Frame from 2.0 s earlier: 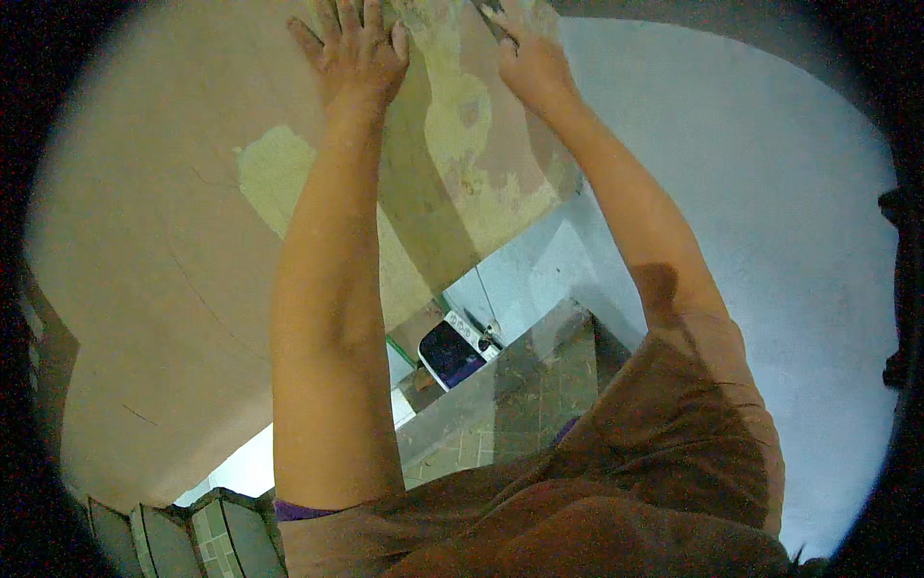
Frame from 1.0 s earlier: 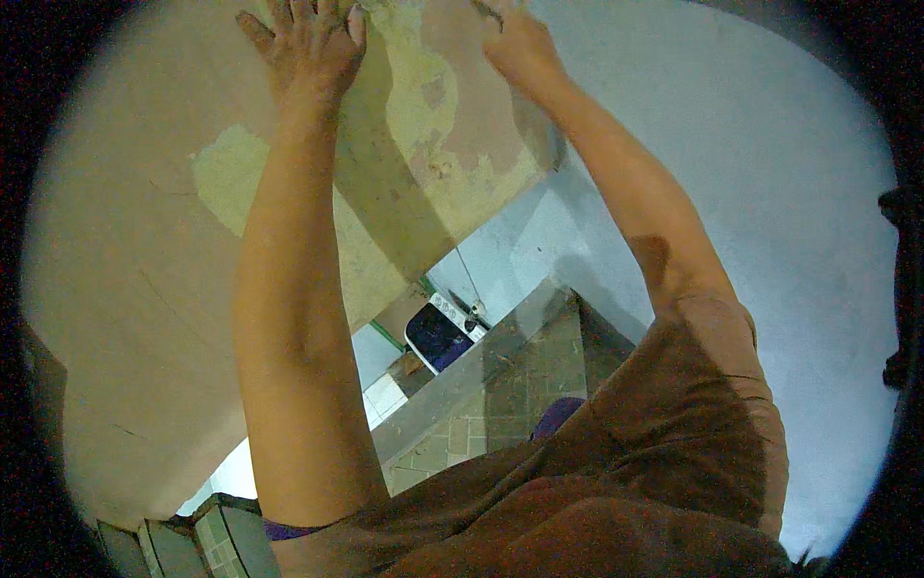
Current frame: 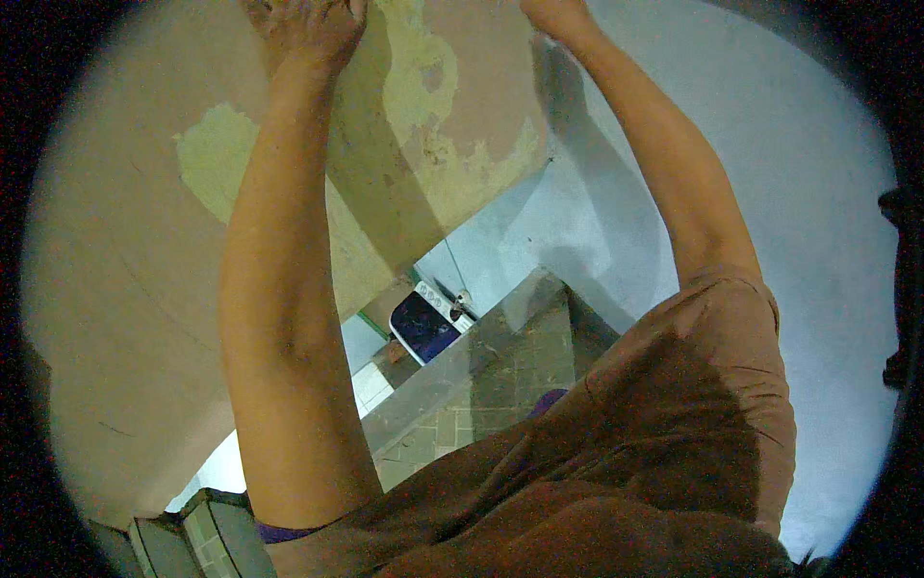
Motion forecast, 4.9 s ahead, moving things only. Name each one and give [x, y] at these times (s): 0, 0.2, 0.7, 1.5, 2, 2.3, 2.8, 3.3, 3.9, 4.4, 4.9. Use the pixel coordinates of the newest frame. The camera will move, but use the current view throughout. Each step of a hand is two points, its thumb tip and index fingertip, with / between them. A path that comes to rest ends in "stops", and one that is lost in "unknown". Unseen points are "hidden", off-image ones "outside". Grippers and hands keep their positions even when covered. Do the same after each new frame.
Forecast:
paint-stained metal putty knife: hidden hidden hidden hidden hidden [498, 25] [483, 34] [467, 52] [483, 42] [466, 55] [482, 51]
right hand: outside outside outside [504, 6]/[512, 6] [501, 0]/[506, 3] [499, 35]/[506, 33] [492, 54]/[493, 45] [476, 77]/[471, 51] [479, 50]/[476, 37] [479, 70]/[487, 62] [485, 72]/[493, 65]

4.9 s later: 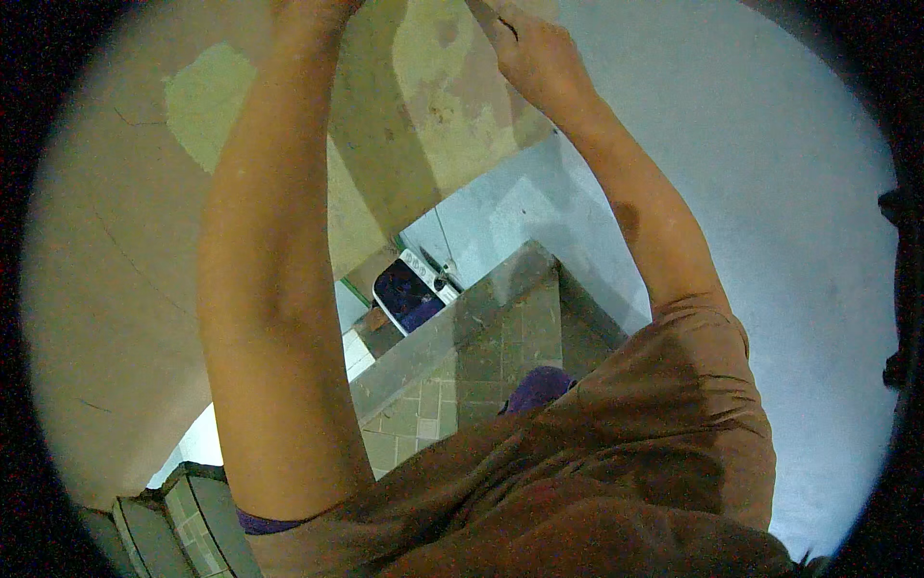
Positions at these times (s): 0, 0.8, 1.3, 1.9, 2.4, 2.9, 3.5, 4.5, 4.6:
paint-stained metal putty knife: [498, 12] [543, 132] [663, 308] [700, 339] [664, 341] [656, 313] [648, 285] [474, 52] [486, 53]
right hand: [500, 32]/[507, 27] [551, 159]/[539, 127] [662, 326]/[667, 299] [694, 370]/[701, 340] [665, 372]/[667, 344] [620, 344]/[608, 320] [646, 315]/[653, 287] [508, 84]/[499, 58] [501, 83]/[495, 56]

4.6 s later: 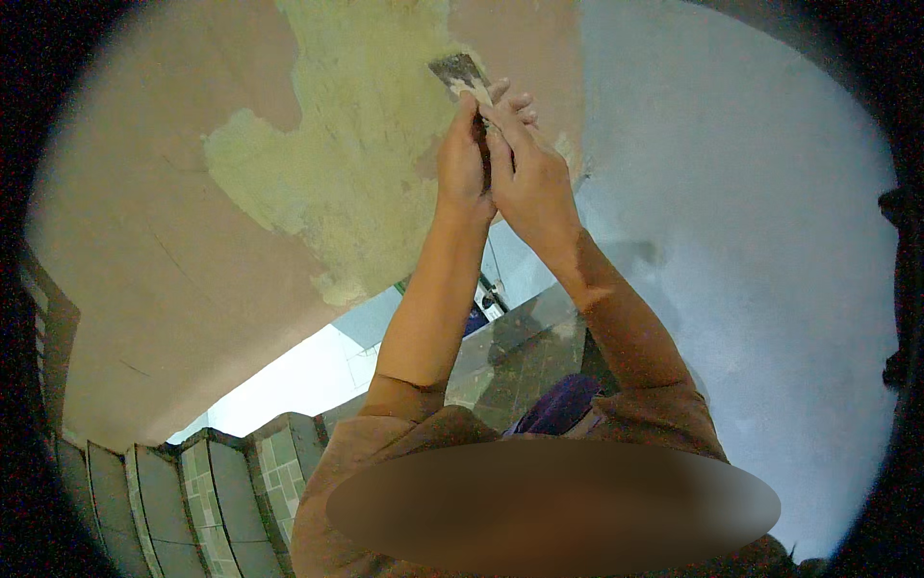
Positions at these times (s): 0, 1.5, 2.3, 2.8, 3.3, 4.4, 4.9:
paint-stained metal putty knife: [478, 103] [470, 96] [476, 88] [480, 98] [485, 110] [498, 110] [504, 114]
left hand: [455, 92]/[499, 87] [445, 85]/[497, 84] [450, 79]/[501, 78] [452, 80]/[504, 78] [455, 83]/[509, 81] [466, 84]/[525, 91] [477, 81]/[523, 90]
right hand: [487, 137]/[486, 106] [482, 132]/[476, 109] [488, 127]/[481, 106] [493, 132]/[484, 110] [493, 136]/[483, 112] [507, 141]/[498, 118] [509, 139]/[502, 115]

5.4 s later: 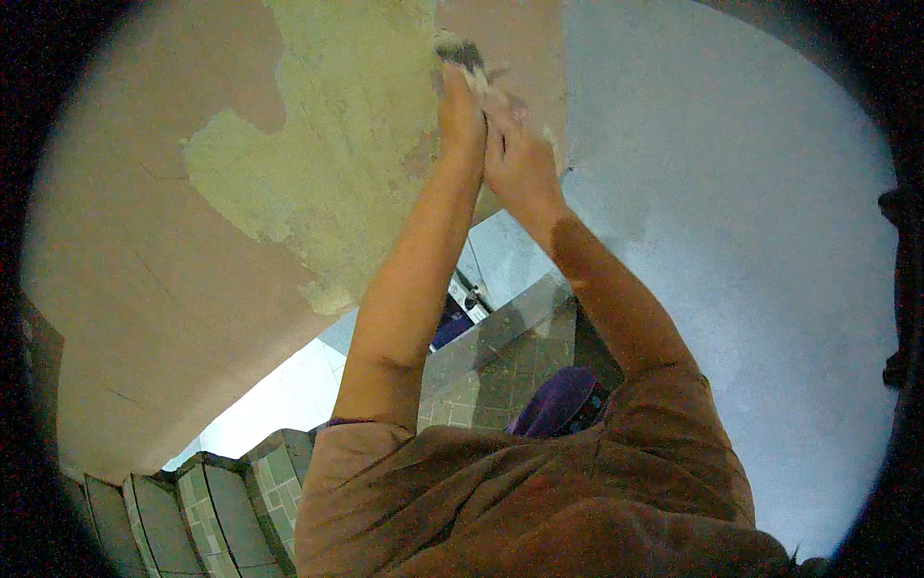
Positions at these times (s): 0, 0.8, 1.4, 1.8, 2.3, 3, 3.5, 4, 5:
paint-stained metal putty knife: [478, 84] [480, 89] [479, 27] [482, 31] [485, 10] [495, 11] [490, 4] [495, 16] [493, 122]
left hand: [450, 58]/[492, 62] [447, 57]/[488, 59] [444, 8]/[489, 12] [446, 9]/[485, 16] outside outside outside outside/[498, 8] outside
right hand: [489, 122]/[482, 99] [491, 116]/[484, 98] [490, 65]/[483, 49] [491, 61]/[485, 44] [491, 36]/[487, 23] [503, 39]/[499, 28] [497, 32]/[494, 24] [506, 44]/[500, 35] [511, 157]/[509, 127]

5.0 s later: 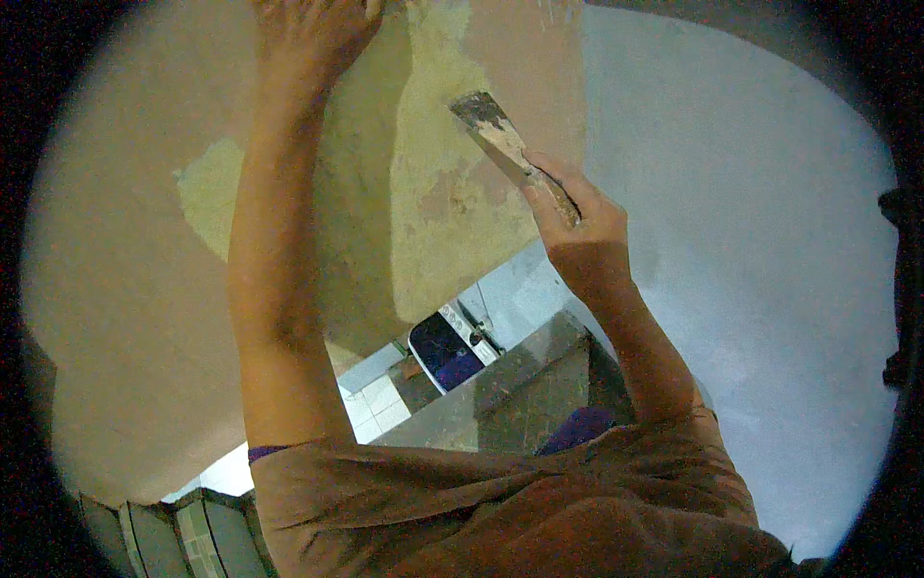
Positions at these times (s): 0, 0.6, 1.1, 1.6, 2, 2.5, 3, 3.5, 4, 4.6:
paint-stained metal putty knife: [517, 156] [488, 119] [481, 115] [481, 98] [484, 98] [490, 99] [498, 123] [499, 92] [497, 78] [510, 130]
right hand: [536, 193]/[533, 161] [514, 154]/[511, 129] [501, 144]/[496, 112] [504, 138]/[500, 108] [508, 134]/[506, 108] [511, 136]/[509, 109] [518, 146]/[516, 118] [517, 137]/[516, 111] [520, 122]/[521, 97] [518, 146]/[517, 120]

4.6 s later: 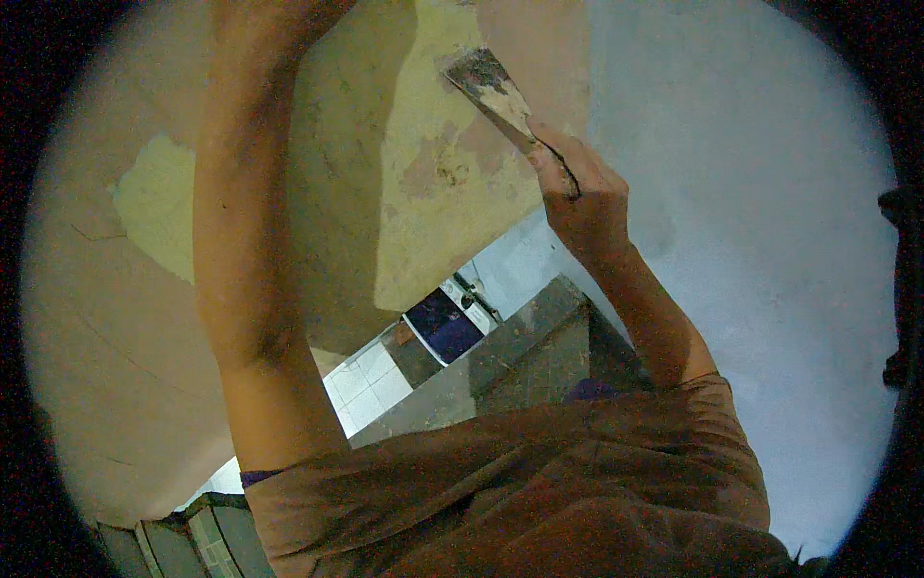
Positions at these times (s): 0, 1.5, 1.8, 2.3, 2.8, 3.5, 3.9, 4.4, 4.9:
paint-stained metal putty knife: [520, 124] [660, 351] [664, 346] [607, 352] [575, 351] [547, 221] [544, 221] [535, 212] [522, 216]
left hand: outside [472, 222]/[485, 171] [615, 339]/[606, 319] [601, 344]/[615, 344] [581, 346]/[596, 344] [553, 235]/[562, 222] [531, 239]/[531, 211] [522, 244]/[517, 218] [517, 250]/[506, 218]
right hand: [528, 143]/[527, 114] [667, 375]/[668, 356] [666, 373]/[671, 350] [621, 396]/[642, 351] [578, 397]/[600, 348] [541, 276]/[553, 222] [553, 264]/[560, 220] [548, 259]/[542, 221] [532, 262]/[533, 225]

